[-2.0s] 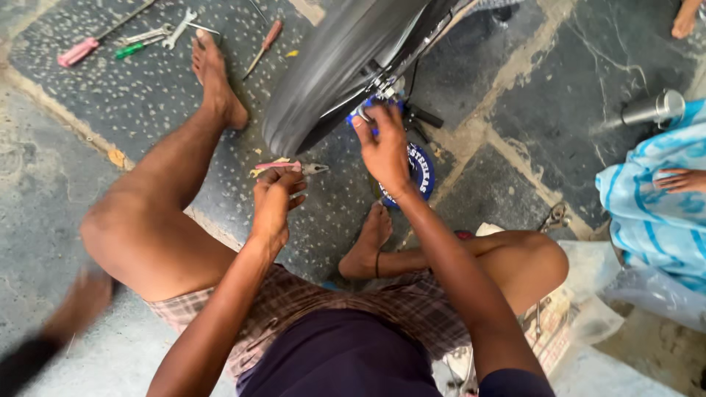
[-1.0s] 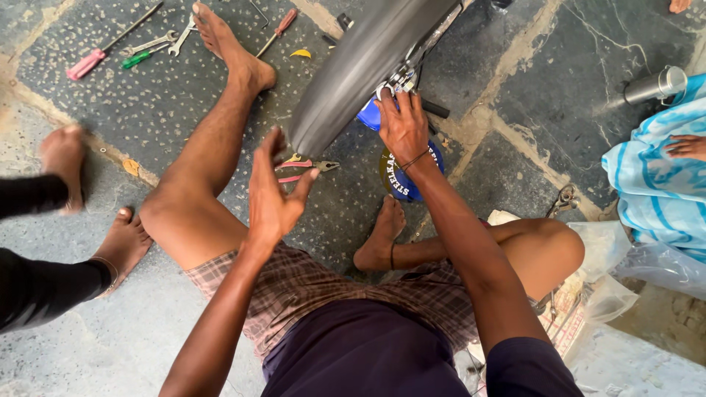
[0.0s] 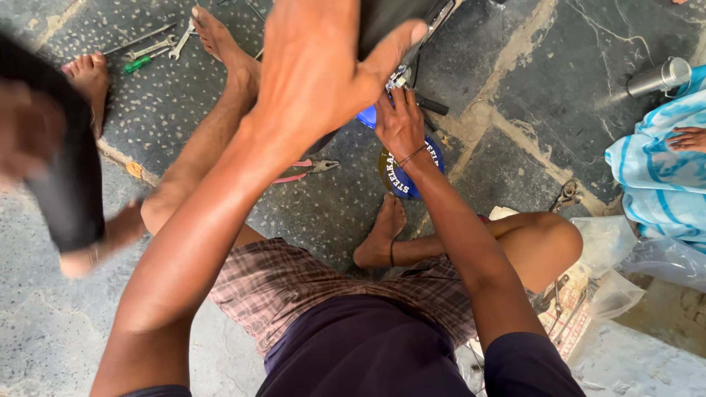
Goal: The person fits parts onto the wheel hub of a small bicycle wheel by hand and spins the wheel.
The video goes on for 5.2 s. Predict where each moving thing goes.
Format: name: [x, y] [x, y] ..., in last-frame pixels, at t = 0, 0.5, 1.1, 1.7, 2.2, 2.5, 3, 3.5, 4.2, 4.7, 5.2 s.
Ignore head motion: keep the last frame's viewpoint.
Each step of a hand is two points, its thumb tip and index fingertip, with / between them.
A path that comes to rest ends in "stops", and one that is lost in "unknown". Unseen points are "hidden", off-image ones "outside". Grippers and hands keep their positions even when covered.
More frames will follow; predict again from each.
small bicycle wheel with knobby black tire: [386, 44] [349, 67] [396, 35] [407, 37] [407, 37] [405, 37] [409, 37] [405, 40] [403, 46] [410, 48] [402, 40]
small round metal spoke key: [387, 89] [371, 88] [359, 99] [356, 85] [361, 83] [367, 85] [360, 85] [358, 86] [339, 76] [345, 83] hidden
left hand: [412, 43]/outside [331, 136]/[299, 112] [336, 92]/[313, 77] [323, 85]/[306, 75] [319, 87]/[303, 75] [320, 86]/[303, 73] [326, 87]/[308, 73] [322, 89]/[304, 76] [316, 101]/[301, 79] [337, 106]/[310, 58] [323, 101]/[308, 83]
right hand: [379, 104]/[377, 90] [366, 103]/[370, 89] [349, 113]/[365, 102] [340, 102]/[358, 82] [344, 103]/[361, 85] [350, 104]/[366, 86] [344, 103]/[359, 88] [342, 101]/[359, 84] [326, 92]/[354, 70] [348, 92]/[360, 66] [342, 101]/[353, 76]

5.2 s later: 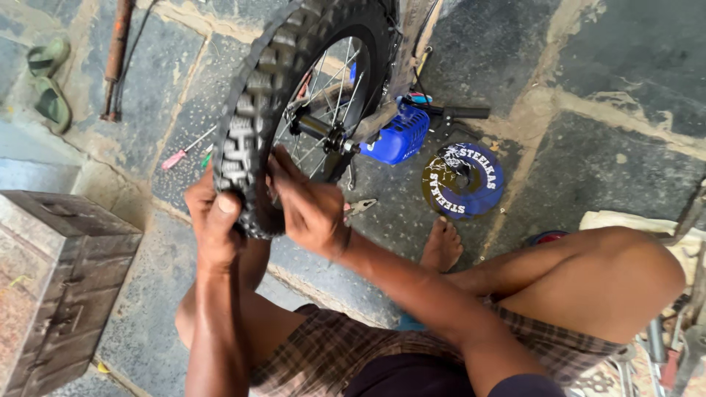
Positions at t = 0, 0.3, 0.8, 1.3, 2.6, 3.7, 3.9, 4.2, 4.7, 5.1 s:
small bicycle wheel with knobby black tire: [303, 110] [301, 114] [308, 113] [308, 118] [312, 99] [316, 107] [291, 120] [280, 122] [236, 143] [231, 138]
small round metal spoke key: hidden hidden hidden hidden [364, 163] [368, 130] [374, 128] [377, 126] stops
left hand: [228, 201]/[252, 173] [232, 196]/[251, 162] [240, 176]/[256, 175] [249, 179]/[262, 170] [357, 229]/[336, 220] [335, 213]/[327, 207] [330, 218]/[284, 194] [317, 212]/[271, 195] [274, 210]/[219, 195] [253, 193]/[163, 170]
right hand: [285, 177]/[278, 157] [290, 168]/[285, 153] [287, 177]/[282, 163] [289, 165]/[282, 153] [361, 171]/[363, 158] [370, 143]/[367, 129] [376, 141]/[372, 127] [378, 140]/[374, 126] [377, 139]/[374, 125] [388, 142]/[381, 129]

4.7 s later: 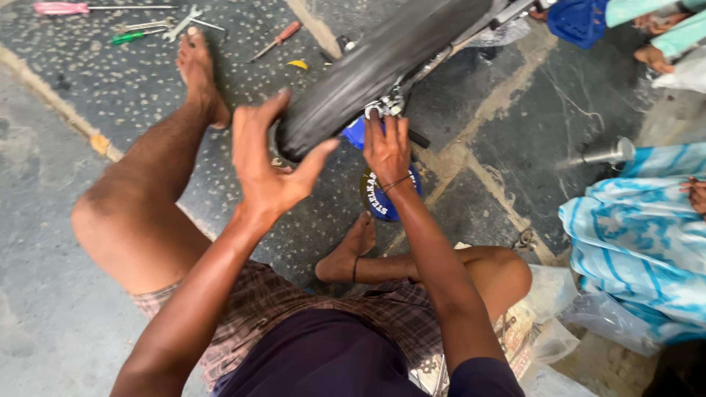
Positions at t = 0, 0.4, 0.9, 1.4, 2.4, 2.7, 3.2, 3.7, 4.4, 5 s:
small bicycle wheel with knobby black tire: [375, 68] [387, 64] [369, 71] [380, 68] [345, 86] [335, 92] [377, 65] [383, 66] stops
small round metal spoke key: [374, 110] [372, 111] [372, 109] [345, 134] [411, 102] [435, 90] hidden hidden hidden hidden
left hand: [328, 142]/[284, 95] [379, 124]/[326, 47] [319, 153]/[294, 128] [317, 133]/[294, 103] unknown
right hand: [368, 122]/[373, 110] [371, 129]/[373, 115] [365, 121]/[370, 109] [347, 151]/[354, 142] [435, 187]/[430, 194] [429, 102]/[442, 102] [331, 90]/[341, 81] [350, 102]/[368, 79] [339, 96]/[359, 65] [351, 89]/[366, 75]

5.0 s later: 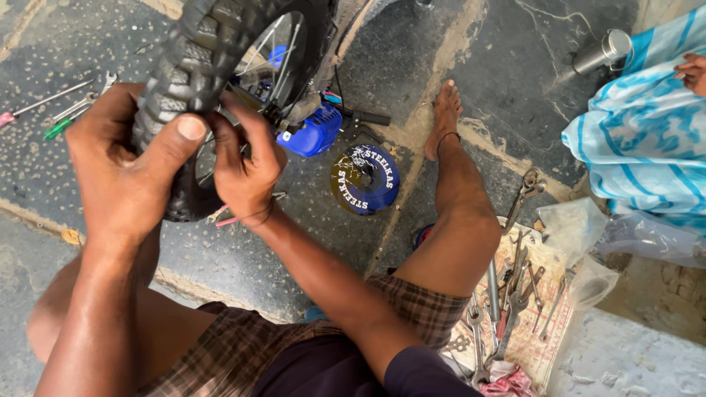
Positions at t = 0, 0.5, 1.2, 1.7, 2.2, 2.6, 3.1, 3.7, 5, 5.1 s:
small bicycle wheel with knobby black tire: [232, 88] [250, 76] [243, 66] [230, 95] [230, 95] [230, 95] [230, 95] [229, 94] [210, 106] [227, 103]
small round metal spoke key: hidden hidden [269, 112] [274, 126] hidden hidden hidden [275, 122] stops
left hand: [199, 124]/[178, 119] [209, 118]/[183, 117] [220, 111]/[152, 80] [316, 222]/[316, 220] [314, 137]/[328, 153] [287, 87]/[307, 101] [250, 186]/[255, 195] [224, 194]/[144, 166] [194, 180]/[139, 163] [212, 184]/[184, 171]
right hand: [221, 119]/[226, 99] [228, 123]/[220, 100] [260, 136]/[267, 119] [280, 138]/[273, 123] [297, 155]/[301, 150] [304, 157]/[305, 151] [278, 154]/[263, 145] [283, 134]/[275, 122] [277, 135]/[271, 123] [274, 133]/[269, 122]

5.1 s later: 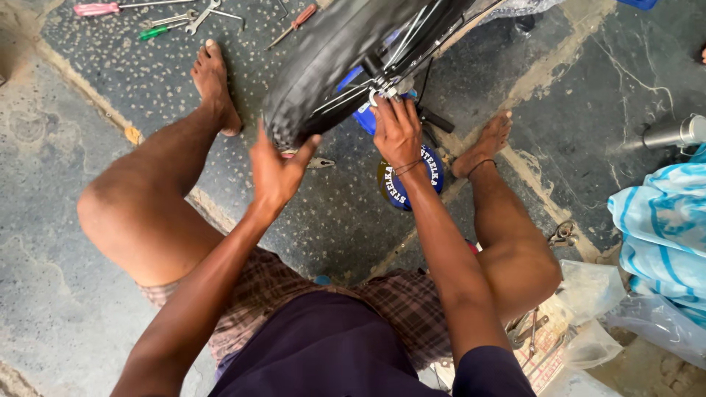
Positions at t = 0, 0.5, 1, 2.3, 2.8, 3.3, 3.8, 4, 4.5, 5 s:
small bicycle wheel with knobby black tire: [355, 64] [381, 58] [380, 51] [385, 54] [386, 43] [375, 43] [385, 48] [388, 50] [388, 50] [394, 62]
small round metal spoke key: [377, 98] [346, 127] hidden hidden hidden hidden [403, 96] [403, 117] [395, 96] [396, 99]
left hand: [315, 137]/[292, 115] [316, 151]/[284, 99] [334, 101]/[298, 63] [346, 95]/[319, 57] [339, 89]/[311, 65] [349, 64]/[311, 47] unknown
right hand: [375, 108]/[377, 96] [344, 143]/[348, 127] [327, 85]/[340, 55] [331, 76]/[339, 47] [339, 74]/[350, 54] [343, 66]/[349, 41] [400, 111]/[400, 106] [392, 132]/[398, 122] [388, 113]/[393, 97] [391, 112]/[396, 99]

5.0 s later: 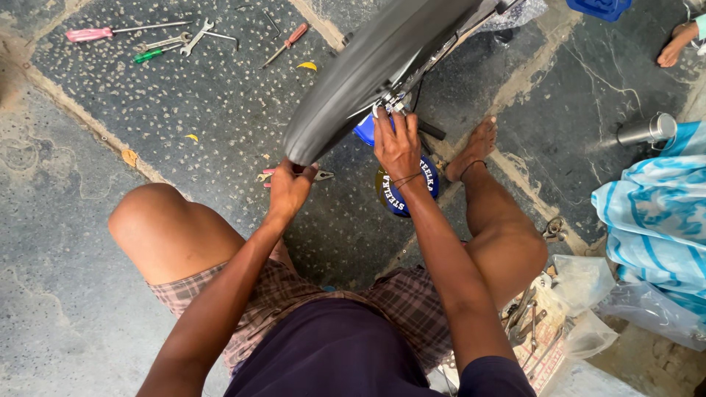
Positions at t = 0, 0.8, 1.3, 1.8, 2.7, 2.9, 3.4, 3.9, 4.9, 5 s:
small bicycle wheel with knobby black tire: [377, 75] [378, 72] [377, 68] [396, 59] [377, 64] [384, 71] [401, 66] [387, 63] [396, 52] [390, 65]
small round metal spoke key: [381, 109] [382, 107] [381, 106] [381, 107] [371, 119] [344, 130] hidden hidden [405, 121] [393, 154]
left hand: [314, 166]/[304, 163] [325, 157]/[286, 126] [324, 151]/[296, 130] [356, 90]/[316, 29] [311, 158]/[281, 125] [316, 155]/[286, 111] [353, 117]/[319, 68] [337, 115]/[306, 88] [345, 131]/[322, 101] [310, 173]/[307, 155]
right hand: [377, 121]/[380, 109] [379, 120]/[383, 108] [379, 119]/[381, 107] [378, 119]/[381, 105] [367, 125]/[372, 113] [339, 143]/[346, 131] [333, 97]/[336, 68] [330, 99]/[339, 76] [409, 138]/[402, 128] [407, 154]/[397, 148]

